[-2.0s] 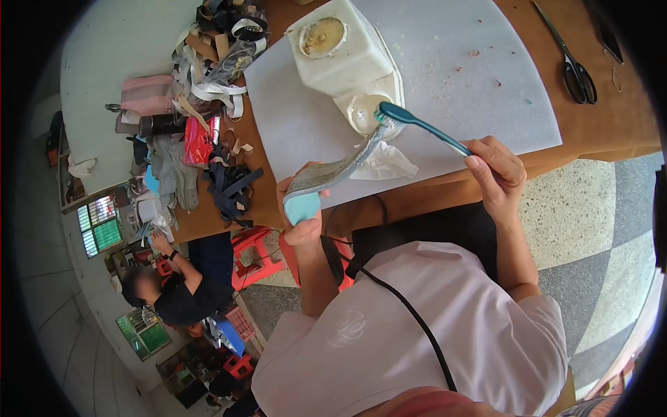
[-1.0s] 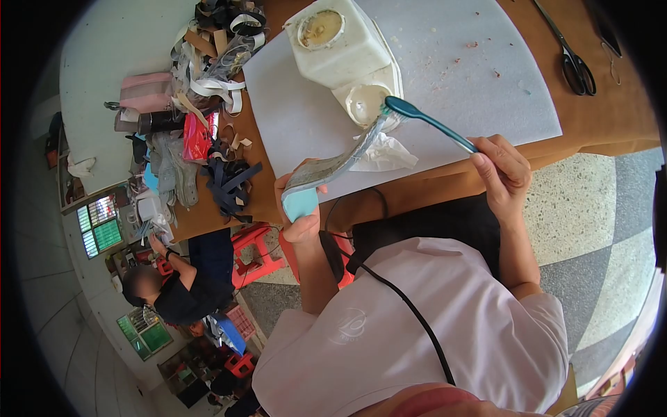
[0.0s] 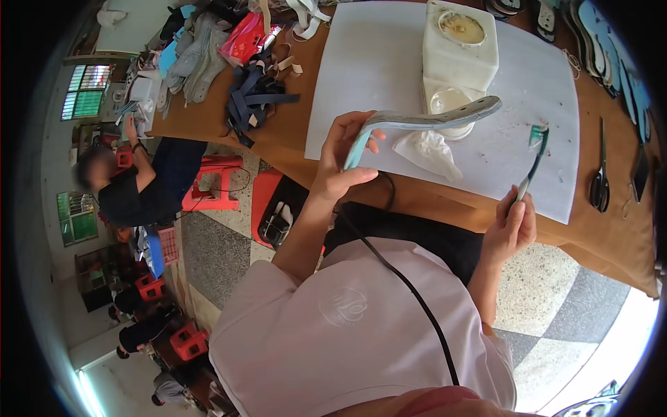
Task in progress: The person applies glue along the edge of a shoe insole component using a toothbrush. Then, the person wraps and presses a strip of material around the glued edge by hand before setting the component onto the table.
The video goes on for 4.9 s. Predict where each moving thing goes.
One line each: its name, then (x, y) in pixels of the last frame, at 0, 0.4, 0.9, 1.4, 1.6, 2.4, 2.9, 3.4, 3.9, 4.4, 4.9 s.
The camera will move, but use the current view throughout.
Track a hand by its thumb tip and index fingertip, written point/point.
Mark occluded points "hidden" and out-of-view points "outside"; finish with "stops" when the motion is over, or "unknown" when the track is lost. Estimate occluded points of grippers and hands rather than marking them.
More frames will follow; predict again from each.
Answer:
gray insole with teal end: (406, 122) (411, 120) (418, 118) (437, 112) (461, 126) (434, 116) (460, 121) (465, 135) (468, 145) (473, 154) (469, 159)
teal and white toothbrush: (529, 175) (446, 182) (499, 178) (536, 195) (508, 191) (486, 164) (486, 195) (491, 198) (514, 191) (536, 167) (539, 172)
left hand: (370, 174)/(367, 114) (388, 175)/(372, 113) (390, 174)/(375, 111) (379, 154)/(428, 135) (391, 156)/(441, 154) (382, 148)/(392, 169) (404, 149)/(409, 173) (406, 161)/(410, 181) (403, 171)/(404, 191) (406, 180)/(411, 197) (403, 182)/(406, 198)
right hand: (516, 197)/(513, 186) (453, 200)/(460, 190) (500, 201)/(502, 191) (484, 176)/(493, 165) (456, 168)/(466, 155) (489, 189)/(482, 181) (494, 207)/(492, 198) (503, 207)/(502, 197) (519, 198)/(522, 185) (536, 183)/(541, 173) (536, 185)/(544, 174)

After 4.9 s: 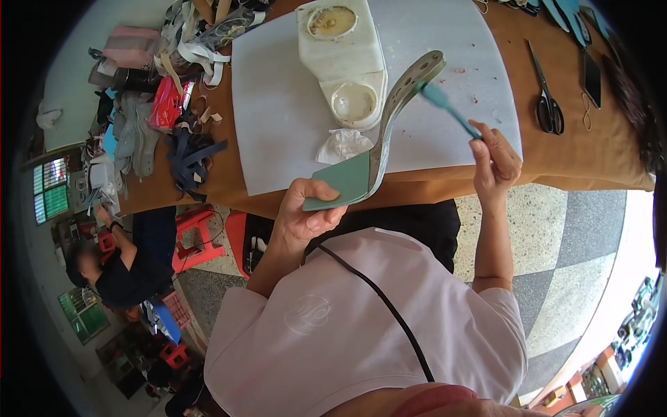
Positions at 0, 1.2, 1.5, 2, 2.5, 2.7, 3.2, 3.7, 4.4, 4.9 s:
gray insole with teal end: (381, 143) (372, 140) (367, 141) (364, 144) (363, 147) (362, 146) stops
teal and white toothbrush: (465, 124) (426, 154) (473, 117) (440, 145) (465, 122) (429, 146) (468, 115) (435, 141) (414, 152) (462, 108)
left hand: (325, 191)/(332, 205) (312, 190)/(318, 206) (304, 194)/(313, 208) stops
right hand: (466, 138)/(471, 124) (437, 163)/(442, 145) (475, 134)/(477, 121) (447, 157)/(450, 140) (466, 141)/(469, 128) (441, 158)/(445, 142) (468, 135)/(470, 122) (439, 153)/(443, 135) (430, 158)/(433, 142) (464, 130)/(463, 116)

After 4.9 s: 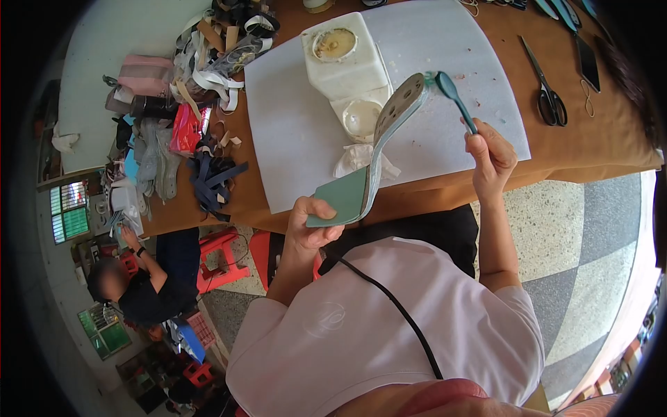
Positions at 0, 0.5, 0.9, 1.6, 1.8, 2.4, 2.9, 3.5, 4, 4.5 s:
gray insole with teal end: (375, 154) (370, 153) (357, 155) (354, 158) (354, 154) (261, 135) (255, 76) (252, 84) (250, 73) (252, 76)
teal and white toothbrush: (464, 113) (415, 178) (411, 188) (425, 183) (405, 196) (415, 125) stops
left hand: (323, 211)/(334, 221) (320, 206)/(329, 218) (315, 205)/(325, 216) (316, 206)/(323, 215) (313, 206)/(322, 215) (258, 178)/(272, 180) (250, 116)/(259, 113) (249, 121)/(259, 118) (251, 116)/(256, 113) (250, 115)/(257, 112)
right hand: (469, 133)/(467, 120) (429, 179)/(428, 161) (426, 190)/(423, 174) (435, 185)/(435, 169) (424, 195)/(424, 178) (435, 138)/(437, 124) (440, 133)/(445, 113) (453, 114)/(456, 105) (473, 108)/(469, 104) (480, 105)/(474, 102)

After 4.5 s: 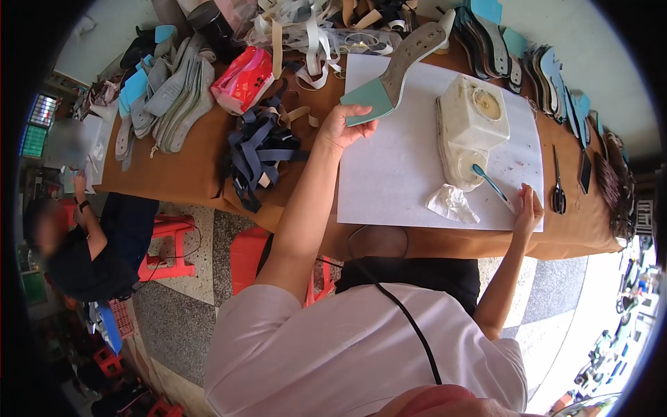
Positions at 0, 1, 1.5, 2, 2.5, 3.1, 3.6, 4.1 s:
gray insole with teal end: (395, 73) (396, 81) (386, 80) (380, 74) (394, 79) (391, 76) (395, 80) (396, 81)

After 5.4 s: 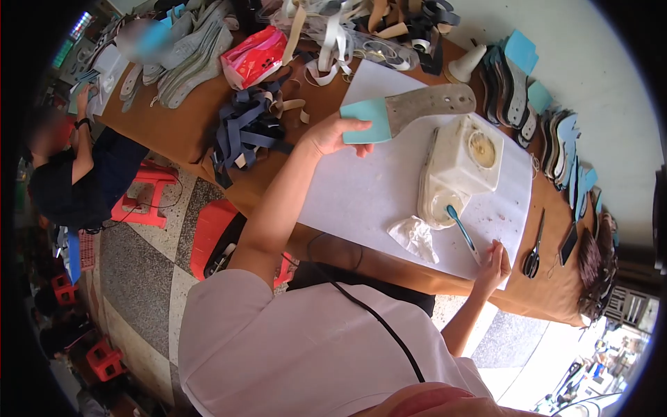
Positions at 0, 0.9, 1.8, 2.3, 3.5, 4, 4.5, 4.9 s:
gray insole with teal end: (404, 108) (385, 110) (385, 108) (386, 100) (333, 147) (435, 208) (516, 264) (516, 284)
tan strip of material: hidden (382, 28) outside hidden (396, 265) (437, 267) (501, 309) (500, 322)
left hand: (370, 124)/(376, 129) (371, 126)/(371, 133) (375, 123)/(373, 128) (359, 113)/(367, 121) (328, 216)/(382, 182) (383, 267)/(403, 233) (407, 240)/(416, 230) (407, 229)/(409, 225)
right hand: (500, 246)/(492, 242) (400, 29)/(397, 23) outside outside (378, 263)/(385, 263) (427, 259)/(428, 279) (498, 301)/(488, 318) (500, 314)/(488, 329)

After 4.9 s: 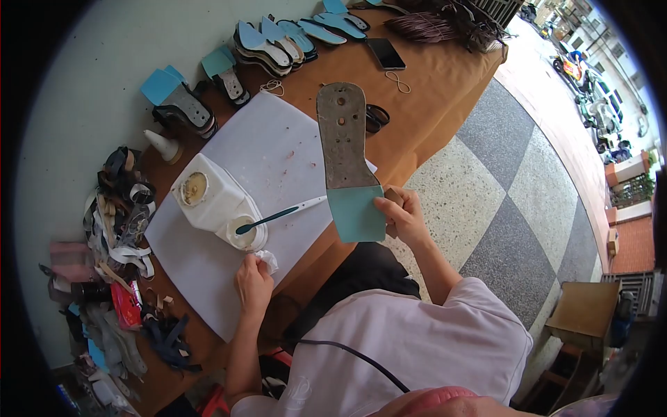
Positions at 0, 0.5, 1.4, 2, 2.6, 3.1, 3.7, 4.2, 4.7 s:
gray insole with teal end: (347, 167) (339, 166) (326, 161) (333, 156) (333, 157) (301, 182) (284, 194) (275, 202) (226, 257)
crumpled white tissue: (267, 261) (264, 265) (258, 267) (267, 266) (211, 291) (234, 267) (250, 269) (261, 259) (256, 267)
tan strip of material: (394, 197) (381, 206) (367, 226) (359, 238) (359, 237) (342, 255) (344, 235) (338, 248) (276, 261)
left hand: (262, 264)/(257, 263) (255, 269)/(252, 268) (246, 276)/(237, 268) (261, 280)/(256, 280) (206, 307)/(201, 307) (246, 284)/(242, 287) (249, 278)/(247, 281) (265, 273)/(266, 277) (252, 295)/(253, 282)
right hand: (378, 198)/(397, 215) (369, 193)/(369, 204) (356, 189)/(367, 200) (357, 186)/(372, 198) (358, 181)/(362, 191) (334, 205)/(337, 212) (321, 215)/(339, 224) (315, 222)/(324, 231) (264, 268)/(271, 276)

